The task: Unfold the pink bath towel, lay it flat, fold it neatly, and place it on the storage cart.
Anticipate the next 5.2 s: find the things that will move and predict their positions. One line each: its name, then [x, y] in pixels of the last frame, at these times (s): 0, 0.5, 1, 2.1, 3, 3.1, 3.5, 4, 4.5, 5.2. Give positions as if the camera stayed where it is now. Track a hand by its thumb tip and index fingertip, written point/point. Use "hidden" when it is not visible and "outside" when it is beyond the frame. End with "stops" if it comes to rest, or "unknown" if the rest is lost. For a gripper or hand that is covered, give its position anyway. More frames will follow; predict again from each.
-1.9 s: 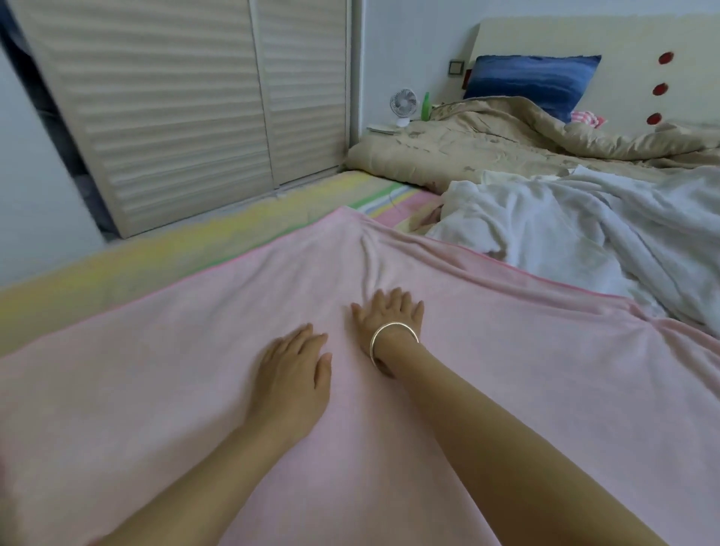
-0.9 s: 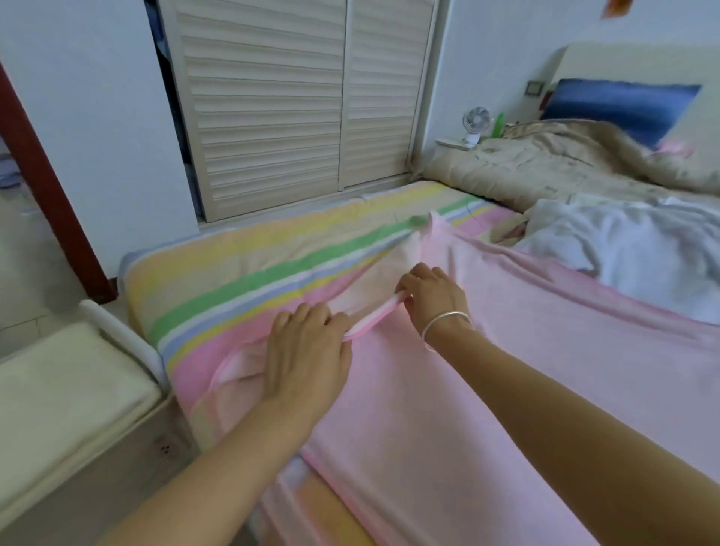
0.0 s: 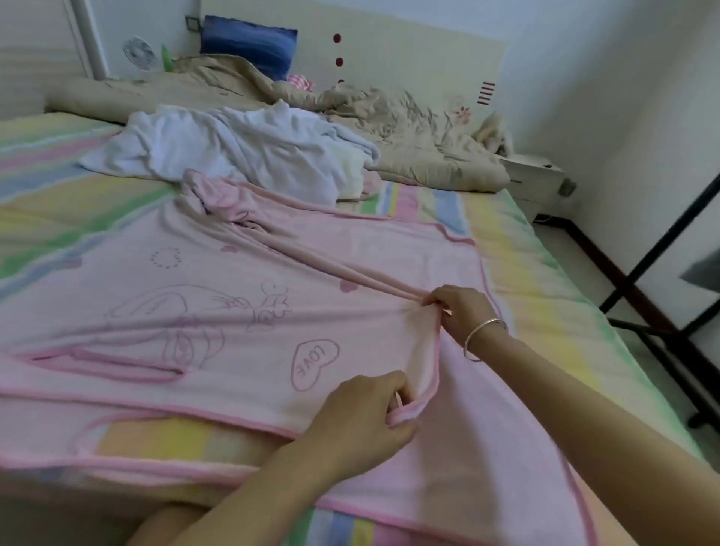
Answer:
pink bath towel: [281, 338] [330, 359] [352, 370] [377, 375] [308, 335] [306, 333] [300, 338] [312, 342] [327, 334] [311, 338]
left hand: [416, 418]/[409, 410] [492, 499]/[488, 471] [506, 516]/[498, 517] [352, 449]/[363, 442] outside outside outside outside outside [244, 373]/[253, 353]
right hand: [444, 312]/[426, 306] [497, 358]/[493, 345] [476, 380]/[478, 387] [412, 462]/[389, 449] [171, 457]/[179, 442] [163, 450]/[170, 442] [113, 512]/[121, 501] [203, 457]/[227, 452] [212, 468]/[240, 460] [397, 445]/[375, 370]

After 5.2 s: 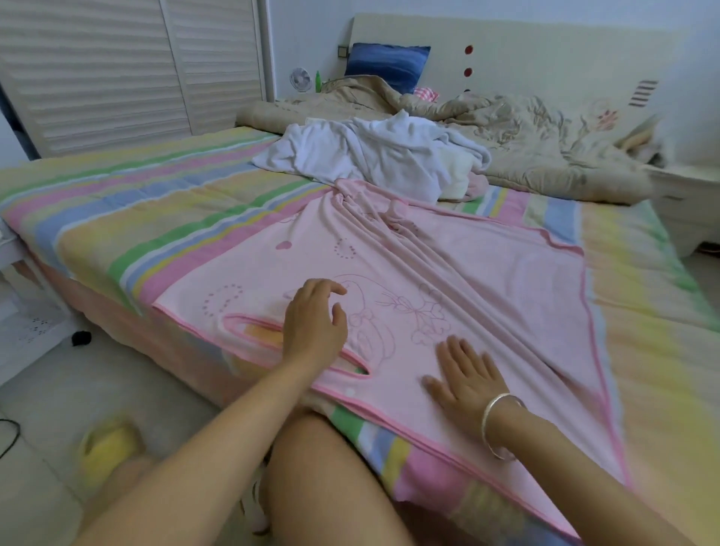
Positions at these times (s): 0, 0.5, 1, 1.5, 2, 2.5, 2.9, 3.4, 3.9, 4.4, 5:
pink bath towel: [405, 315] [405, 315] [381, 281] [408, 273] [405, 259] [432, 259] [471, 266] [473, 269] [475, 267] [482, 264] [469, 245]
left hand: [334, 305]/[344, 292] [369, 254]/[380, 253] [379, 230]/[388, 229] [431, 227]/[437, 219] [454, 250]/[456, 242] [471, 231]/[478, 224] [479, 220]/[478, 224] [470, 222]/[466, 222] [468, 216]/[466, 215] [488, 227]/[497, 219] [560, 271]/[564, 261]
right hand: [438, 374]/[439, 335] [441, 240]/[439, 240] [420, 246]/[424, 258] [550, 235]/[549, 240] [548, 237]/[550, 242] [560, 238]/[562, 252] [562, 248]/[563, 249] [571, 244]/[571, 247] [570, 245]/[571, 245] [566, 247]/[567, 245] [628, 261]/[627, 253]

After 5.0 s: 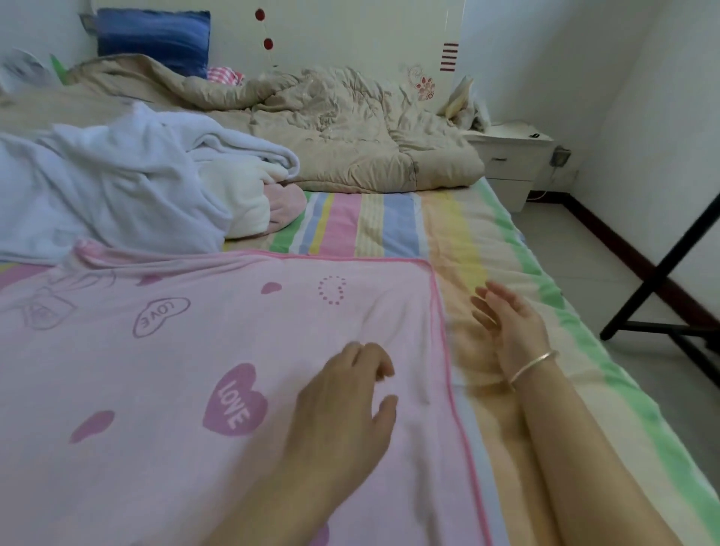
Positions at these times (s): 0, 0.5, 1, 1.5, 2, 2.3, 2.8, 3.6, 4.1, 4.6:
pink bath towel: [214, 400] [187, 521] outside outside hidden hidden hidden hidden [57, 337] [34, 323]
left hand: [397, 391]/[400, 368] outside outside outside unknown
right hand: [486, 297]/[483, 285] [423, 350]/[430, 371] [428, 372]/[454, 386] [475, 523]/outside outside outside outside outside [82, 247]/[99, 253] [96, 204]/[122, 209]

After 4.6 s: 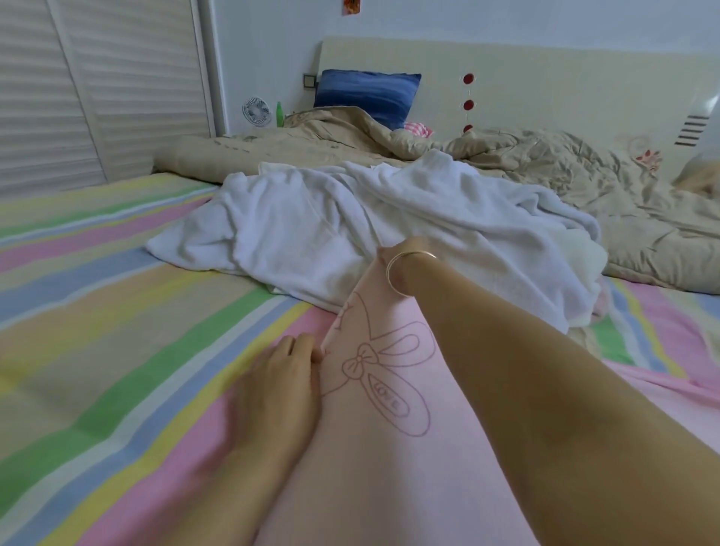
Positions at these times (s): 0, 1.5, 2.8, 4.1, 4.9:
pink bath towel: [428, 439] outside outside outside hidden
left hand: [312, 360]/[316, 360] [366, 480]/[347, 460] [300, 442]/[284, 454] [218, 512]/[284, 495] unknown
right hand: [385, 251]/[399, 260] [518, 460]/[521, 451] [614, 447]/[614, 450] outside unknown

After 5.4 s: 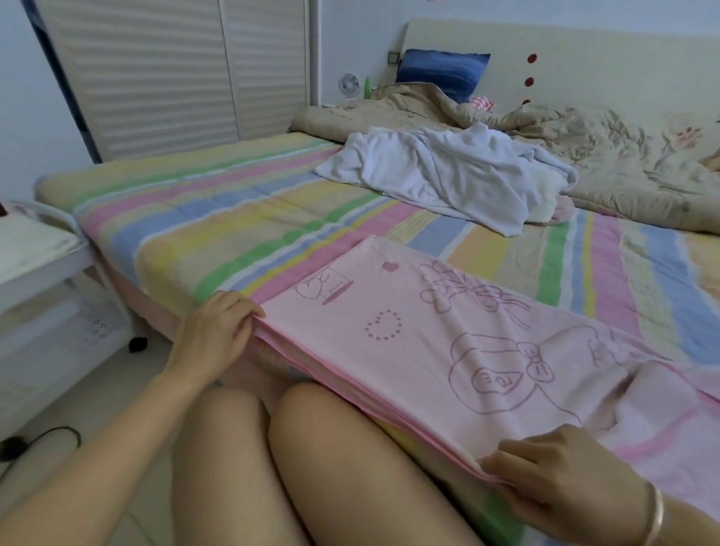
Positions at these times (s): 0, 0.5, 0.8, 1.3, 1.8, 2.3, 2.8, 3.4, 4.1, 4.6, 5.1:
pink bath towel: [495, 371] [497, 370] [499, 374] [511, 382] [511, 387] [490, 396] [484, 390] [570, 428] [488, 394] [478, 396] [489, 397]
left hand: [247, 318]/[258, 317] [246, 335]/[262, 326] [254, 333]/[266, 325] [251, 348]/[266, 342] [242, 350]/[258, 341] [541, 382]/[560, 383] [664, 474]/[653, 421] outside [683, 423]/[690, 419] [664, 406]/[644, 377] outside
right hand: [503, 473]/[494, 477] [506, 493]/[497, 479] [522, 496]/[511, 482] [531, 520]/[517, 495] [510, 513]/[495, 491] [688, 408]/[664, 374] [691, 407]/[640, 377] outside outside outside outside

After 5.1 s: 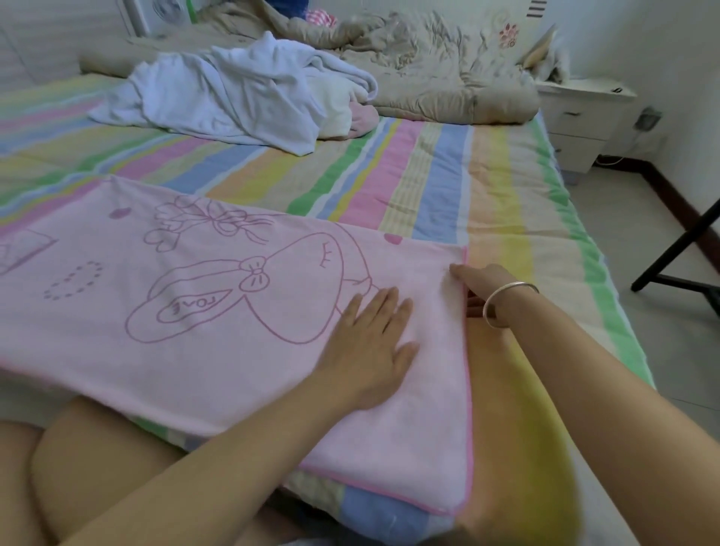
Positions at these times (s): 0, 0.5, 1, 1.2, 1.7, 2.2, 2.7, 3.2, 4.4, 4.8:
pink bath towel: [225, 315] [202, 308] [178, 293] [177, 297] [152, 291] [146, 287] [148, 291] [166, 294] stops
left hand: [412, 337]/[409, 293] [244, 249]/[277, 270] [100, 264]/[118, 289] [135, 284]/[113, 275] [116, 369]/[102, 378] [142, 415]/[146, 386] [39, 395]/[66, 369] outside/[26, 344] [49, 268]/[51, 266] [14, 267]/outside
right hand: [447, 269]/[456, 285] [295, 199]/[304, 208] [184, 234]/[184, 241] [226, 228]/[224, 228] [256, 254]/[253, 253] [173, 386]/[192, 375] [244, 413]/[198, 389] [183, 271]/[184, 275] [201, 193]/[203, 180] [90, 204]/[30, 183]

